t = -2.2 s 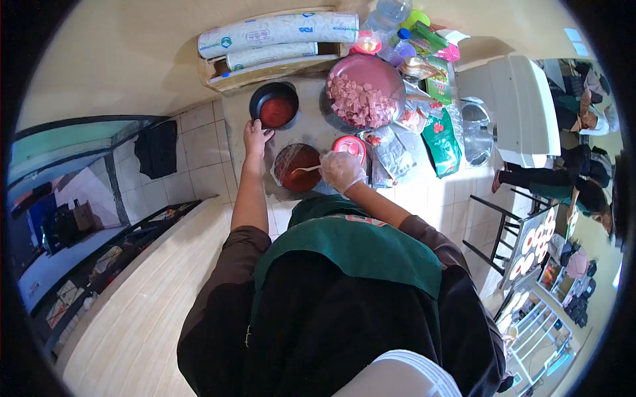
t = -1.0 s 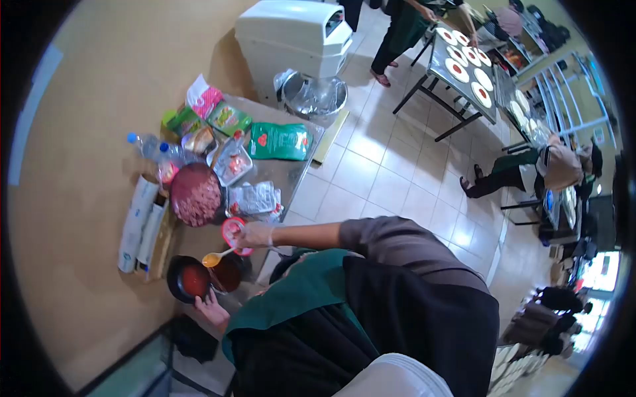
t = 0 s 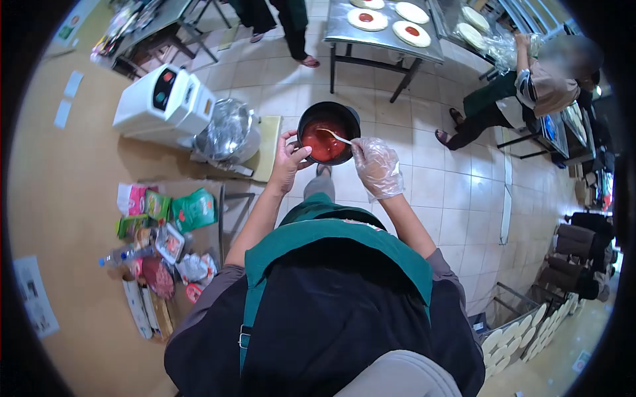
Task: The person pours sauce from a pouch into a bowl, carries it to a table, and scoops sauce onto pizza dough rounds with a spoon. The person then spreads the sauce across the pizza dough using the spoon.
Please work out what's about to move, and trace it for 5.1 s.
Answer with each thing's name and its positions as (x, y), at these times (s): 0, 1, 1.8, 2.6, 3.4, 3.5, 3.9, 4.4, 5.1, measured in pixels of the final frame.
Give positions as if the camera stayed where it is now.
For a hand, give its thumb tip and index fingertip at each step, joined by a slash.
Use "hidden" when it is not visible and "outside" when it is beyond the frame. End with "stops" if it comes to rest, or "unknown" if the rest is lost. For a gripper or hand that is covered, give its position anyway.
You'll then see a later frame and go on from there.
black sauce bowl: (329, 133) (412, 5) (387, 7) outside outside outside outside outside outside
plastic spoon: (337, 137) (415, 16) (423, 19) (393, 11) outside outside outside outside outside
left hand: (308, 148)/(297, 133) (403, 4)/outside (382, 5)/(370, 6) outside outside outside outside outside outside
right hand: (354, 148)/(357, 145) (428, 21)/(426, 23) (430, 22)/(430, 24) (405, 12)/(404, 15) outside outside outside outside outside

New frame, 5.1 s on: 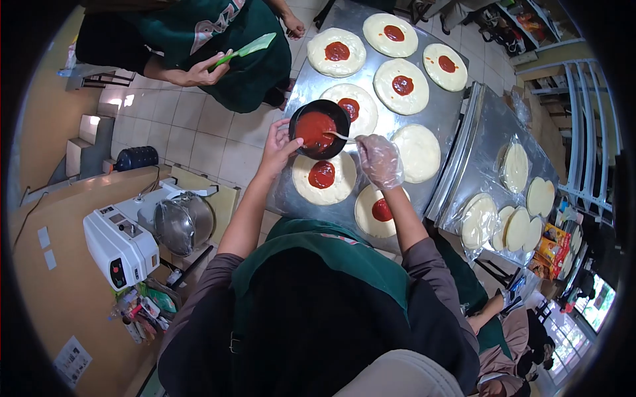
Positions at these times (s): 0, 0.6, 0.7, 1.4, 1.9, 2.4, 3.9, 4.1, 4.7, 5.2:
black sauce bowl: (319, 129) (336, 133) (334, 129) (332, 113) (336, 101) (337, 93) (300, 72) (311, 65) (347, 64) (343, 50)
plastic spoon: (339, 136) (332, 151) (334, 146) (371, 106) (414, 85) (356, 94) (319, 61) (325, 74) (351, 85) (406, 31)
left hand: (301, 140)/(289, 121) (319, 140)/(311, 115) (316, 135)/(307, 114) (313, 123)/(301, 105) (316, 111)/(306, 96) (319, 103)/(307, 79) (286, 83)/(272, 72) (298, 76)/(285, 61) (334, 69)/(324, 51) (331, 54)/(316, 50)
right hand: (362, 145)/(359, 141) (351, 159)/(346, 160) (353, 156)/(349, 156) (386, 123)/(381, 122) (423, 97)/(424, 96) (376, 106)/(375, 103) (342, 64)/(342, 62) (350, 73)/(348, 70) (368, 89)/(366, 94) (413, 38)/(413, 39)

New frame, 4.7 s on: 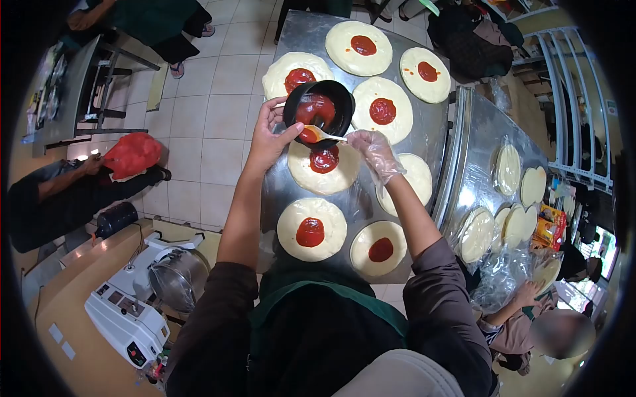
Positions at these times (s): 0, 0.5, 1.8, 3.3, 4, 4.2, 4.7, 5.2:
black sauce bowl: (318, 114) (309, 92) (392, 103) (379, 106) (429, 142) (439, 168) (441, 230) (433, 268)
plastic spoon: (326, 136) (382, 47) (399, 112) (444, 81) (437, 151) (450, 166) (444, 247) (416, 260)
left hand: (302, 126)/(285, 100) (294, 104)/(274, 98) (373, 112)/(359, 79) (361, 117)/(341, 100) (411, 149)/(398, 116) (420, 175)/(411, 136) (417, 243)/(417, 196) (410, 284)/(415, 250)
right hand: (347, 138)/(345, 144) (393, 57)/(392, 56) (424, 120)/(424, 115) (452, 87)/(451, 90) (462, 158)/(461, 155) (467, 176)/(468, 172) (467, 250)/(468, 249) (431, 271)/(426, 270)

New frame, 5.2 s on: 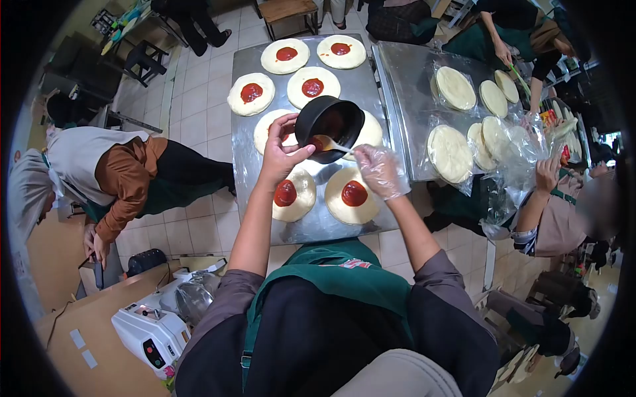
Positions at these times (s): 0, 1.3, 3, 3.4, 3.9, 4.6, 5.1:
black sauce bowl: (329, 129) (310, 145) (255, 308) (246, 365) outside outside outside
plastic spoon: (336, 147) (351, 130) (306, 194) (241, 370) outside outside outside
left hand: (315, 148)/(298, 116) (297, 153)/(283, 139) (256, 340)/(251, 334) (254, 387)/(253, 383) outside outside outside
right hand: (358, 154)/(356, 157) (373, 135)/(372, 137) (325, 193)/(325, 196) (236, 365)/(240, 362) outside outside outside

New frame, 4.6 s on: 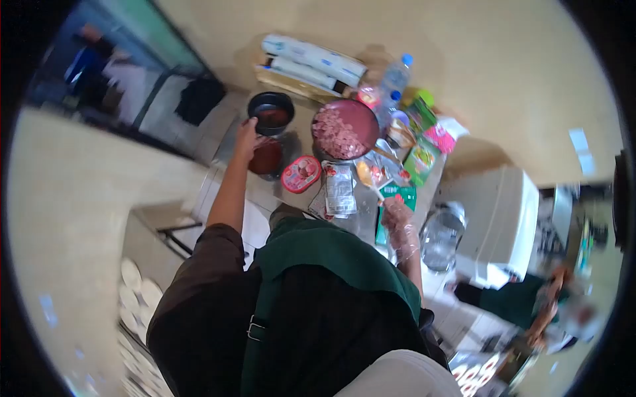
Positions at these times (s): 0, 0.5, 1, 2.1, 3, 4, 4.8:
black sauce bowl: (270, 113) (294, 119) stops
plastic spoon: (372, 185) (362, 189) (340, 178) (398, 298) outside outside outside
sauce bowl with plastic wrap: (267, 158) (267, 158) (265, 156) (352, 226) (437, 396) (459, 394) outside
left hand: (255, 117)/(254, 119) (257, 114)/(260, 117) (254, 154)/(257, 156) (349, 205)/(350, 203) (454, 393)/(446, 386) (468, 392)/(465, 385) outside/(463, 391)
right hand: (389, 202)/(383, 204) (361, 211)/(354, 210) (343, 198)/(335, 200) (386, 315)/(380, 309) outside outside outside

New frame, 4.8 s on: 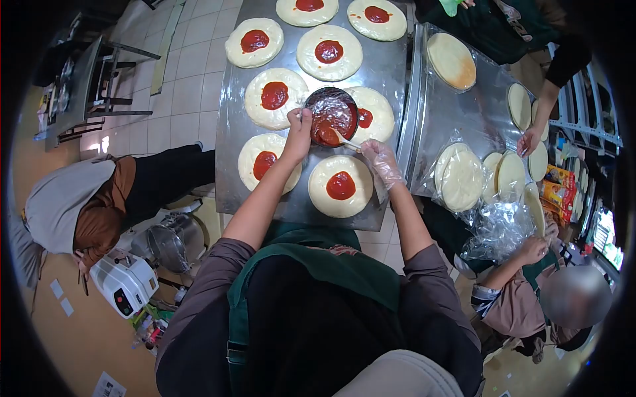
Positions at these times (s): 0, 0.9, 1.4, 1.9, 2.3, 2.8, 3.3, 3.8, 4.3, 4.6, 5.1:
plastic spoon: (342, 139) (347, 136) (373, 122) (378, 136) (360, 277) (293, 378) (213, 385) (174, 363) (165, 361) (187, 362) (275, 337)
sauce bowl with plastic wrap: (330, 117) (341, 122) (317, 119) (329, 136) (359, 244) (304, 364) (230, 387) (202, 369) (194, 364) (194, 368) hidden
left hand: (306, 109)/(301, 110) (321, 111)/(311, 110) (292, 113)/(290, 118) (297, 124)/(305, 122) (344, 207)/(350, 193) (319, 355)/(323, 338) (243, 391)/(246, 381) (210, 372)/(212, 365) (196, 364)/(198, 361) (191, 354)/(192, 351) (206, 315)/(210, 307)
right hand: (362, 146)/(359, 149) (369, 140)/(371, 142) (390, 133)/(390, 133) (388, 152)/(387, 150) (360, 289)/(363, 288) (284, 380)/(283, 380) (205, 382)/(204, 380) (172, 362)/(175, 362) (172, 365)/(174, 364) (198, 367)/(198, 366) (283, 343)/(281, 340)

